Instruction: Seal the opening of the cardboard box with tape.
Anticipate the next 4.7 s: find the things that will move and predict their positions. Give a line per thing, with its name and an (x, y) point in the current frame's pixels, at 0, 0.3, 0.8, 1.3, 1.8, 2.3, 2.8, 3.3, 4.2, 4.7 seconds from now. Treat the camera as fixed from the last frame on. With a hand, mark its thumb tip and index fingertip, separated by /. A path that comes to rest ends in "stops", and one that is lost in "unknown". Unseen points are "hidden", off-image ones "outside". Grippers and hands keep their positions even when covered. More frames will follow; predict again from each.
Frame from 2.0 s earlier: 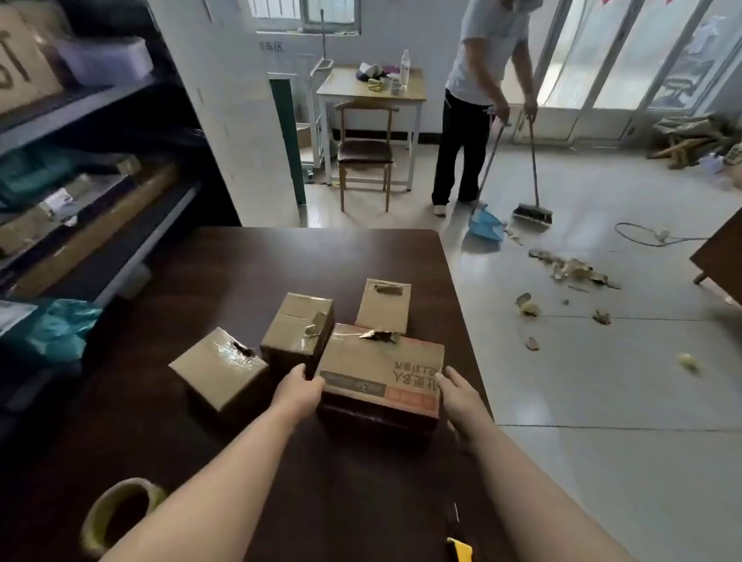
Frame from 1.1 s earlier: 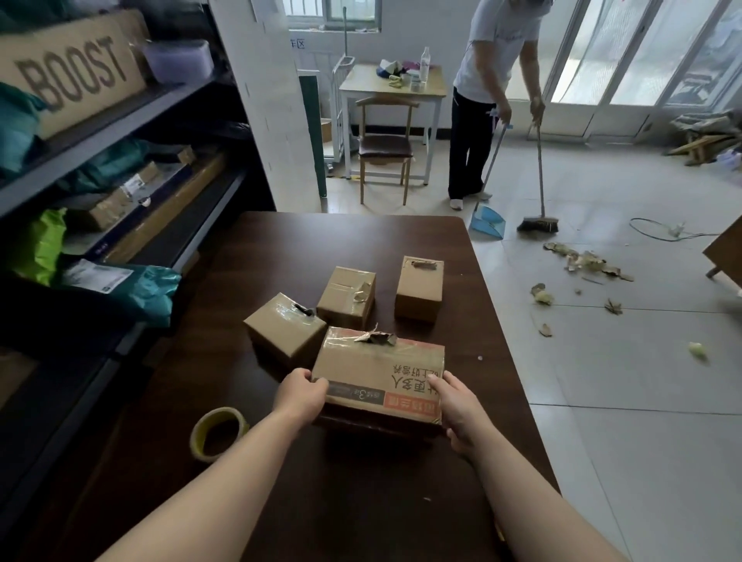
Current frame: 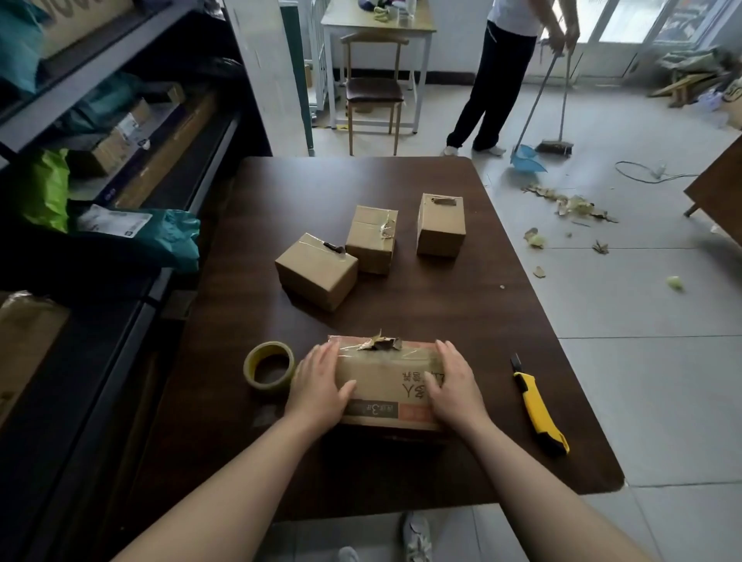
yellow tape roll: (269, 366) (269, 366) (269, 366) (269, 366) (269, 366) (269, 366) (269, 366) (269, 366) (270, 365) (282, 338)
left hand: (356, 374)/(336, 333) (371, 358)/(362, 323) (371, 361)/(365, 327) (370, 361)/(367, 327) (370, 362)/(372, 331) (375, 364)/(375, 331) (377, 367)/(368, 337) (374, 367)/(364, 336) (282, 369)/(272, 362) (271, 332)/(276, 335)
right hand: (425, 372)/(437, 339) (402, 349)/(397, 329) (403, 356)/(387, 332) (401, 360)/(382, 332) (401, 359)/(378, 335) (417, 367)/(404, 349) (392, 344)/(391, 337) (406, 343)/(402, 347) (372, 316)/(367, 320) (345, 320)/(340, 323)

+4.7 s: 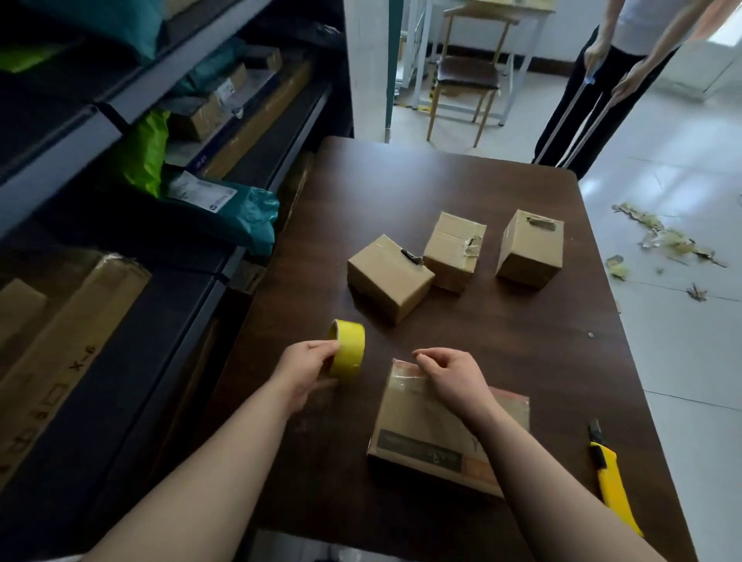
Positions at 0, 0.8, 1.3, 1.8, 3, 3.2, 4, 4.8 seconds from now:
yellow tape roll: (345, 349) (393, 365) (412, 405) (460, 405) (482, 366) (437, 360) (398, 362) (431, 393)
left hand: (338, 344)/(341, 346) (382, 358)/(374, 358) (392, 372)/(392, 372) (436, 365)/(431, 354) (331, 374)/(334, 373) (315, 394)/(320, 394) (375, 325)/(383, 334) (401, 353)/(410, 342)
right hand: (420, 353)/(412, 352) (396, 390)/(393, 369) (421, 390)/(412, 393) (461, 391)/(469, 410) (479, 340)/(485, 360) (441, 336)/(448, 355) (409, 341)/(411, 360) (437, 363)/(436, 380)

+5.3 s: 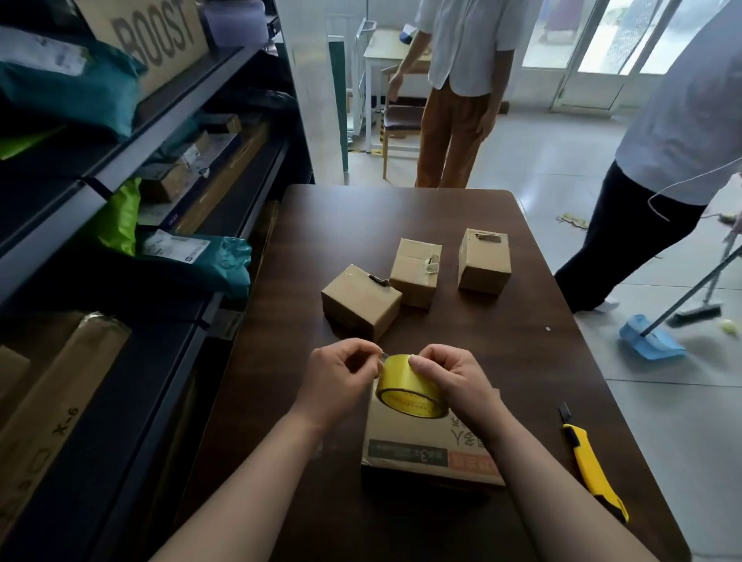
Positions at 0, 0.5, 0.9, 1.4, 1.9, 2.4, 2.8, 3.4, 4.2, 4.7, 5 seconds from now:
yellow tape roll: (413, 386) (417, 389) (422, 384) (435, 383) (457, 392) (478, 394) (504, 393) (490, 395) (480, 401) (477, 402) (473, 402)
left hand: (377, 356)/(384, 351) (392, 368)/(389, 369) (391, 362)/(389, 367) (389, 359)/(388, 362) (381, 348)/(385, 354) (406, 364)/(392, 353) (400, 374)/(394, 367) (395, 372)/(391, 357) (396, 369)/(396, 355) (397, 371)/(393, 352) (394, 383)/(396, 371)
right hand: (408, 359)/(411, 376) (409, 366)/(415, 381) (417, 368)/(431, 387) (437, 359)/(449, 384) (456, 367)/(466, 390) (469, 367)/(482, 384) (485, 367)/(496, 377) (457, 364)/(475, 366) (454, 369)/(469, 369) (451, 371)/(464, 369) (451, 371)/(461, 368)

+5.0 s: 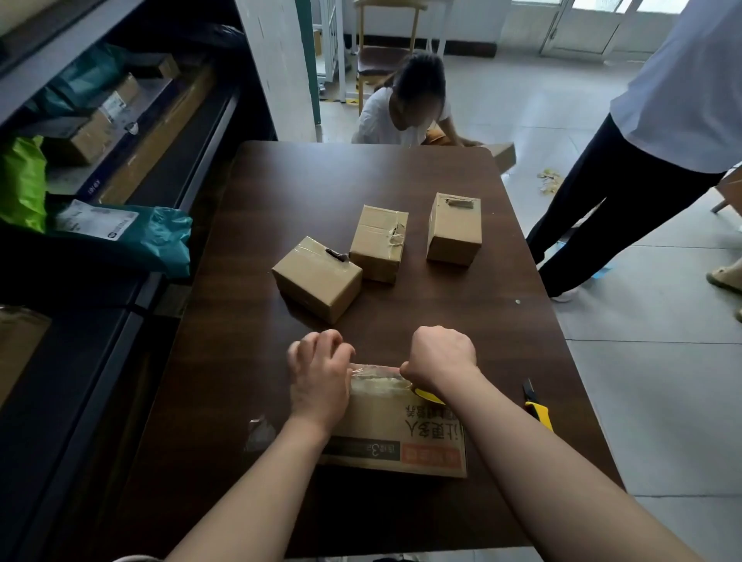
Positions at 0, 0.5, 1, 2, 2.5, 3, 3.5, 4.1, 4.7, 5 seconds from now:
large printed cardboard box: (392, 421) (394, 421) (393, 419) (392, 422) (380, 404) (368, 393) (370, 388) (380, 396) stops
yellow tape roll: (429, 392) (451, 386) (487, 392) (501, 407) (474, 438) (455, 466) (452, 484) (463, 486) (456, 484) (456, 484)
yellow and black utility knife: (539, 414) (539, 414) (539, 414) (539, 414) (539, 414) (539, 414) (539, 414) (539, 414) (531, 434) (515, 445)
left hand: (347, 372)/(349, 359) (346, 395)/(352, 373) (342, 394)/(350, 370) (344, 385)/(348, 369) (354, 355)/(354, 321) (372, 380)/(356, 339) (372, 374)/(358, 337) (445, 453)/(425, 482) (435, 452)/(432, 447) (436, 443)/(434, 445)
right hand: (407, 359)/(419, 355) (422, 350)/(448, 377) (450, 357)/(478, 373) (464, 376)/(493, 392) (466, 410)/(473, 433) (460, 447)/(462, 465) (446, 462)/(456, 481) (494, 433)/(505, 429) (522, 431)/(515, 413) (494, 438)/(480, 418)

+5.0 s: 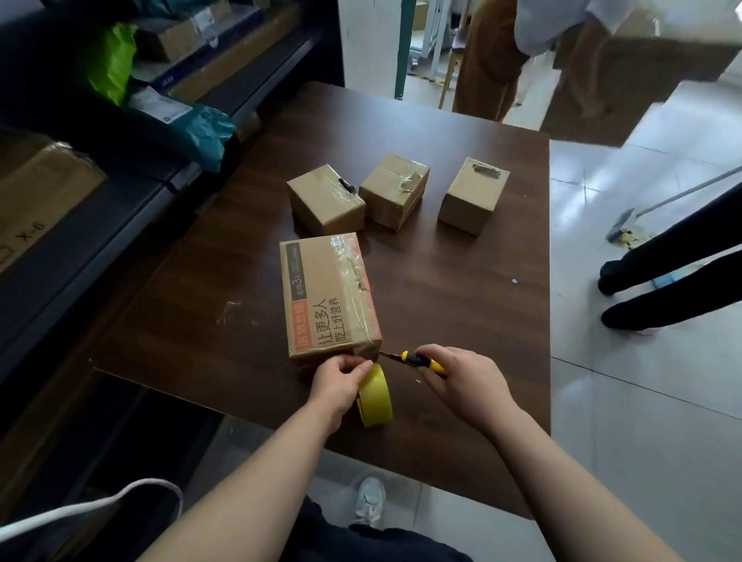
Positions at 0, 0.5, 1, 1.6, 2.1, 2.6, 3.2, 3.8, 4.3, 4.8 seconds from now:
large printed cardboard box: (329, 297) (329, 297) (329, 297) (327, 292) (321, 291) (323, 288) (339, 314) (338, 311) (338, 311) (342, 317)
yellow tape roll: (373, 395) (371, 389) (360, 393) (290, 352) (230, 289) (220, 276) (243, 279) stops
yellow and black utility knife: (427, 364) (453, 373) (465, 398) stops
left hand: (372, 361)/(369, 362) (367, 356)/(363, 359) (360, 355)/(357, 361) (291, 319)/(281, 324) (248, 286)/(237, 252) (262, 279)/(266, 254) (299, 282)/(287, 279) (323, 290)/(341, 263) (326, 293)/(340, 261) (321, 297)/(318, 250)
right hand: (419, 364)/(415, 347) (439, 366)/(430, 355) (382, 352)/(369, 323) (370, 325)/(360, 314) (352, 315)/(364, 285) (370, 312)/(372, 308) (413, 315)/(422, 314) (362, 310)/(386, 288) (375, 312)/(403, 290) (391, 320)/(424, 303)

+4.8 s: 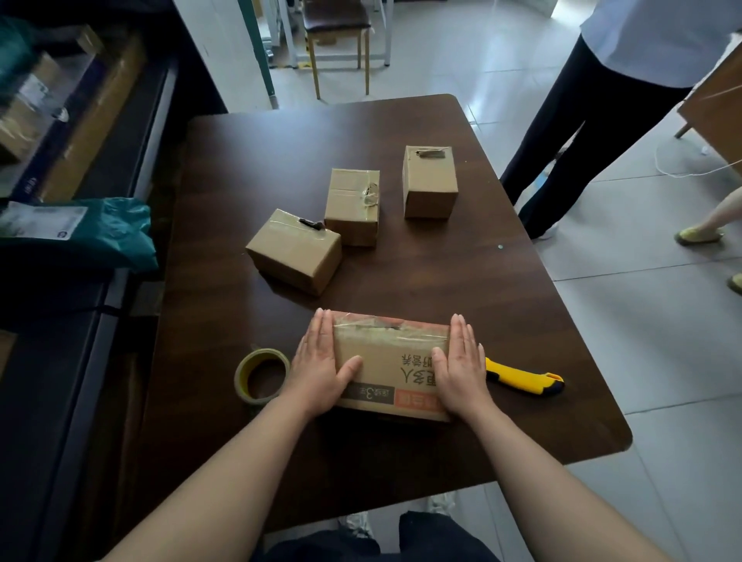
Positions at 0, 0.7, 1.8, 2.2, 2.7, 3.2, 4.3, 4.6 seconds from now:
yellow tape roll: (262, 375) (273, 339) (348, 352) (362, 345) (368, 348) (367, 355) (416, 320) (416, 320)
left hand: (359, 356)/(328, 309) (275, 366)/(274, 349) (323, 322)/(323, 328) (332, 325)/(329, 318) (341, 344)/(338, 346) (321, 305)/(323, 307) (306, 316)/(310, 321) (309, 316)/(311, 321)
right hand: (437, 345)/(455, 313) (428, 335)/(456, 306) (360, 370)/(351, 345) (374, 371)/(362, 343) (377, 372)/(365, 348) (372, 336)/(384, 354) (394, 292)/(410, 307) (394, 293)/(409, 305)

